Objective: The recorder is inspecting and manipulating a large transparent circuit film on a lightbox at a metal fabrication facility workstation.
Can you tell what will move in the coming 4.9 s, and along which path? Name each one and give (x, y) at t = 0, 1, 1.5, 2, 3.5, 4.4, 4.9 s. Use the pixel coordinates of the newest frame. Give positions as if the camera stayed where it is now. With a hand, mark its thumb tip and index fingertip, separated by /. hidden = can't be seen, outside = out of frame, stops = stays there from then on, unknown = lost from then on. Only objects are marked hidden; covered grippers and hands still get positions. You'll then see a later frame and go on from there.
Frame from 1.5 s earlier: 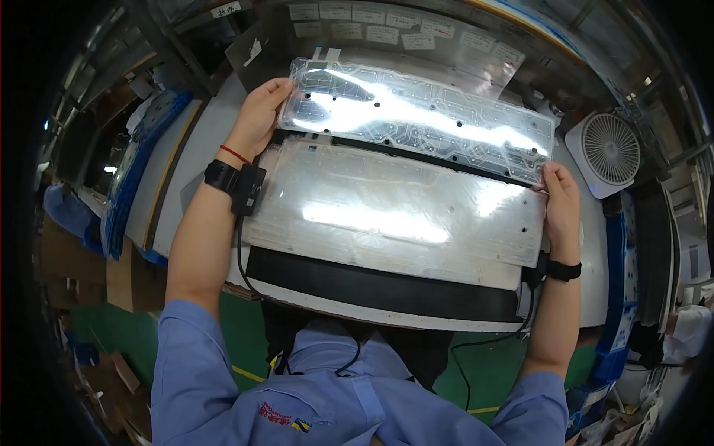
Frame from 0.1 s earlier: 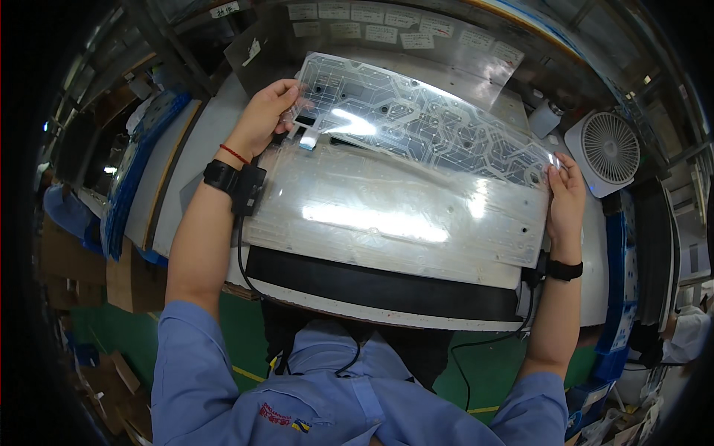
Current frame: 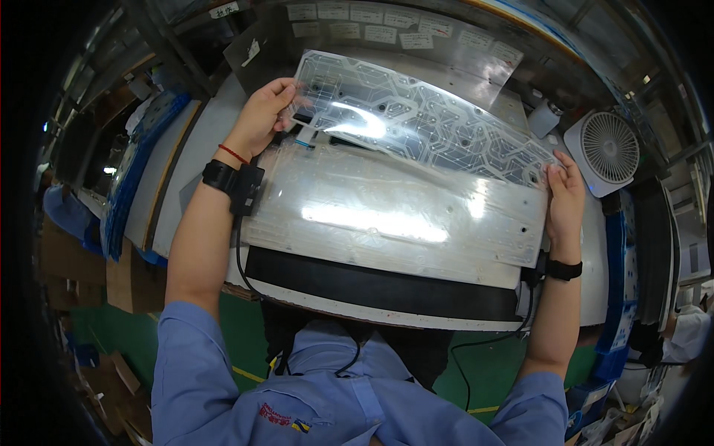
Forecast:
transparent circuit film: (426, 120) (417, 83) (417, 83) (417, 83) hidden hidden hidden
transparent circuit film: (404, 201) (401, 197) (406, 182) (410, 150) (429, 124) (419, 83) (419, 83)
left hand: (291, 84)/(304, 87) (278, 81)/(292, 82) (291, 82)/(304, 95) (298, 87)/(309, 98) (297, 90)/(304, 88) (279, 78)/(290, 73) (288, 78)/(298, 72)
right hand: (554, 164)/(553, 151) (522, 185)/(519, 176) (531, 176)/(528, 169) (535, 171)/(530, 167) (552, 167)/(561, 147) (509, 194)/(511, 191) (510, 194)/(511, 189)

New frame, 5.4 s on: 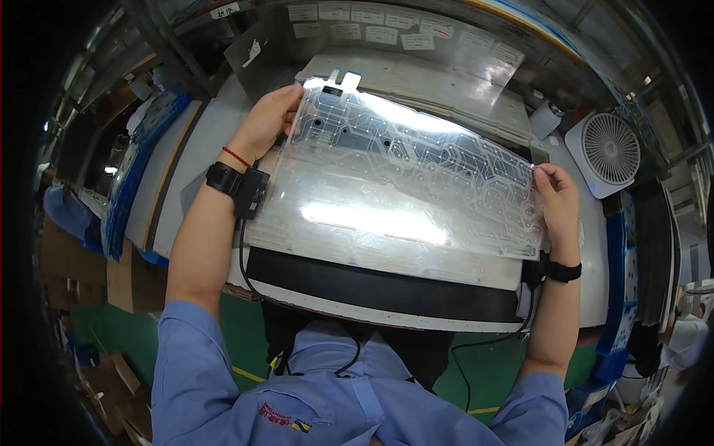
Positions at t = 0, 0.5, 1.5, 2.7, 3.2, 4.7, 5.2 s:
transparent circuit film: (411, 163) (417, 150) (426, 117) (419, 87) stops
transparent circuit film: hidden (397, 205) (397, 205) (398, 202) (404, 189) (426, 117) (403, 175)
left hand: (299, 87)/(313, 98) (301, 90)/(311, 95) (283, 76)/(297, 72) (284, 80)/(296, 78) (290, 83)/(303, 93) (278, 76)/(291, 82) (268, 71)/(287, 80)
right hand: (537, 172)/(534, 170) (550, 165)/(543, 164) (567, 166)/(562, 155) (515, 190)/(514, 186) (526, 183)/(524, 175) (564, 166)/(551, 168) (530, 179)/(534, 154)

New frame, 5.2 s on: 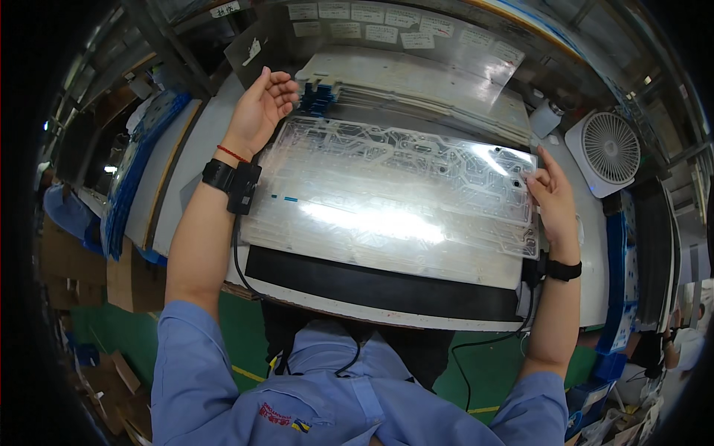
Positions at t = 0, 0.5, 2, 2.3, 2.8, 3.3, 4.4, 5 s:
transparent circuit film: (402, 173) (424, 129) (420, 84) (420, 84) (420, 84) hidden hidden hidden
transparent circuit film: (397, 193) (397, 193) (400, 192) (408, 170) (415, 138) (422, 120) (427, 125) (419, 84)
left hand: (267, 70)/(286, 78) (295, 85)/(310, 93) (285, 78)/(298, 72) (279, 77)/(294, 80) (294, 83)/(303, 89) (284, 79)/(296, 81) (293, 85)/(306, 90) (275, 74)/(289, 70)
right hand: (530, 177)/(533, 152) (547, 172)/(554, 151) (515, 188)/(514, 184) (531, 175)/(528, 173) (546, 164)/(539, 161) (560, 164)/(548, 165) (547, 174)/(559, 148) (556, 164)/(553, 150)

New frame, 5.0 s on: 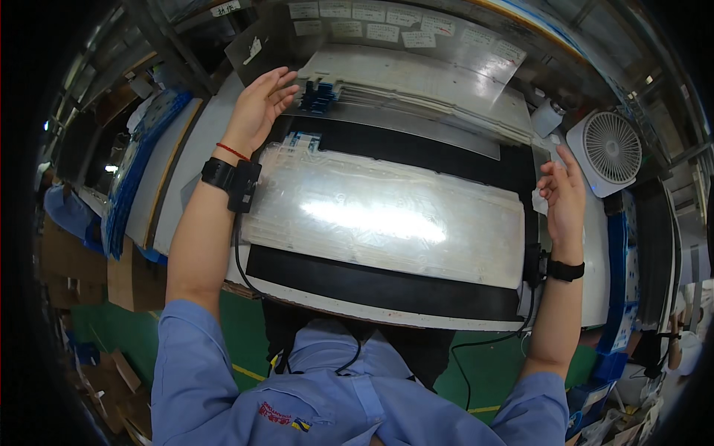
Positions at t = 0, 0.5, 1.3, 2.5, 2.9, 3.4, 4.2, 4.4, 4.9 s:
transparent circuit film: (387, 214) (387, 214) (409, 146) (412, 172) (413, 161) (426, 122) (418, 82) stops
left hand: (274, 73)/(288, 70) (280, 76)/(294, 77) (295, 82)/(308, 90) (259, 68)/(283, 75) (267, 72)/(287, 81) (294, 85)/(305, 94) (278, 77)/(292, 76) stops
right hand: (556, 163)/(554, 149) (516, 185)/(515, 185) (531, 174)/(527, 174) (554, 166)/(546, 159) (545, 171)/(548, 152) (555, 166)/(558, 150) (521, 179)/(518, 183) (521, 180)/(519, 179) (519, 193)/(516, 180)

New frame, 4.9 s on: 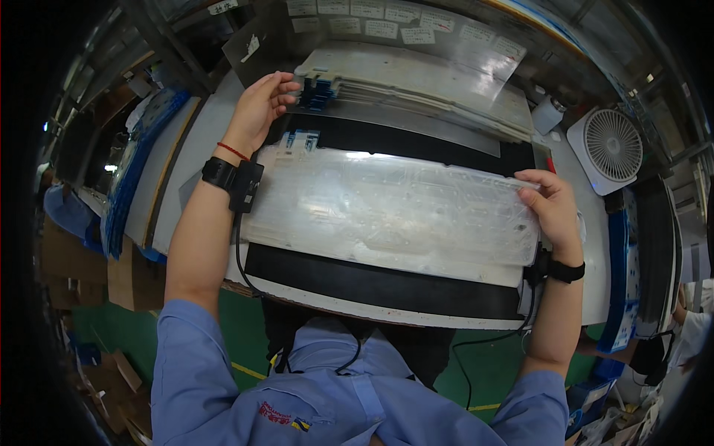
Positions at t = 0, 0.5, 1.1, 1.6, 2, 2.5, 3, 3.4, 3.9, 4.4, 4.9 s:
transparent circuit film: (397, 206) (412, 175) (421, 135) (425, 118) (428, 117) (426, 122) (427, 123) (427, 121) (423, 122) (430, 107) (420, 88)
left hand: (278, 74)/(292, 77) (282, 75)/(297, 83) (301, 83)/(315, 94) (291, 81)/(302, 85) (289, 82)/(299, 87) (289, 81)/(298, 87) (289, 80)/(299, 85) (287, 78)/(296, 85) (289, 77)/(299, 72) (291, 78)/(307, 79) (280, 76)/(295, 72)
right hand: (520, 191)/(517, 177) (545, 165)/(538, 163) (555, 161)/(547, 159) (563, 159)/(551, 159) (563, 160)/(553, 160) (564, 159)/(552, 159) (566, 160)/(554, 162) (568, 160)/(555, 161) (563, 161)/(558, 149) (562, 164)/(560, 157) (566, 160)/(558, 150)

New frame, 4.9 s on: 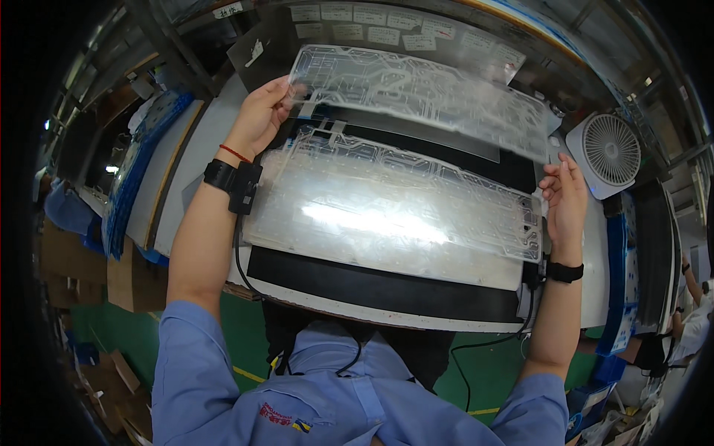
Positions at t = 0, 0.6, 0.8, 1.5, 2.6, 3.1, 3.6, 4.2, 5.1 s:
transparent circuit film: (403, 193) (403, 194) (408, 174) (421, 119) (430, 125) (418, 87) stops
left hand: (284, 81)/(298, 78) (283, 78)/(297, 75) (284, 80)/(299, 84) (291, 82)/(300, 86) (299, 88)/(304, 90) (278, 75)/(289, 71) (286, 80)/(297, 76) stops
right hand: (563, 165)/(557, 156) (515, 192)/(515, 190) (529, 177)/(529, 175) (556, 165)/(546, 164) (558, 167)/(565, 150) (561, 165)/(556, 154) (516, 186)/(515, 187) (507, 211)/(506, 201) (502, 220)/(506, 193)

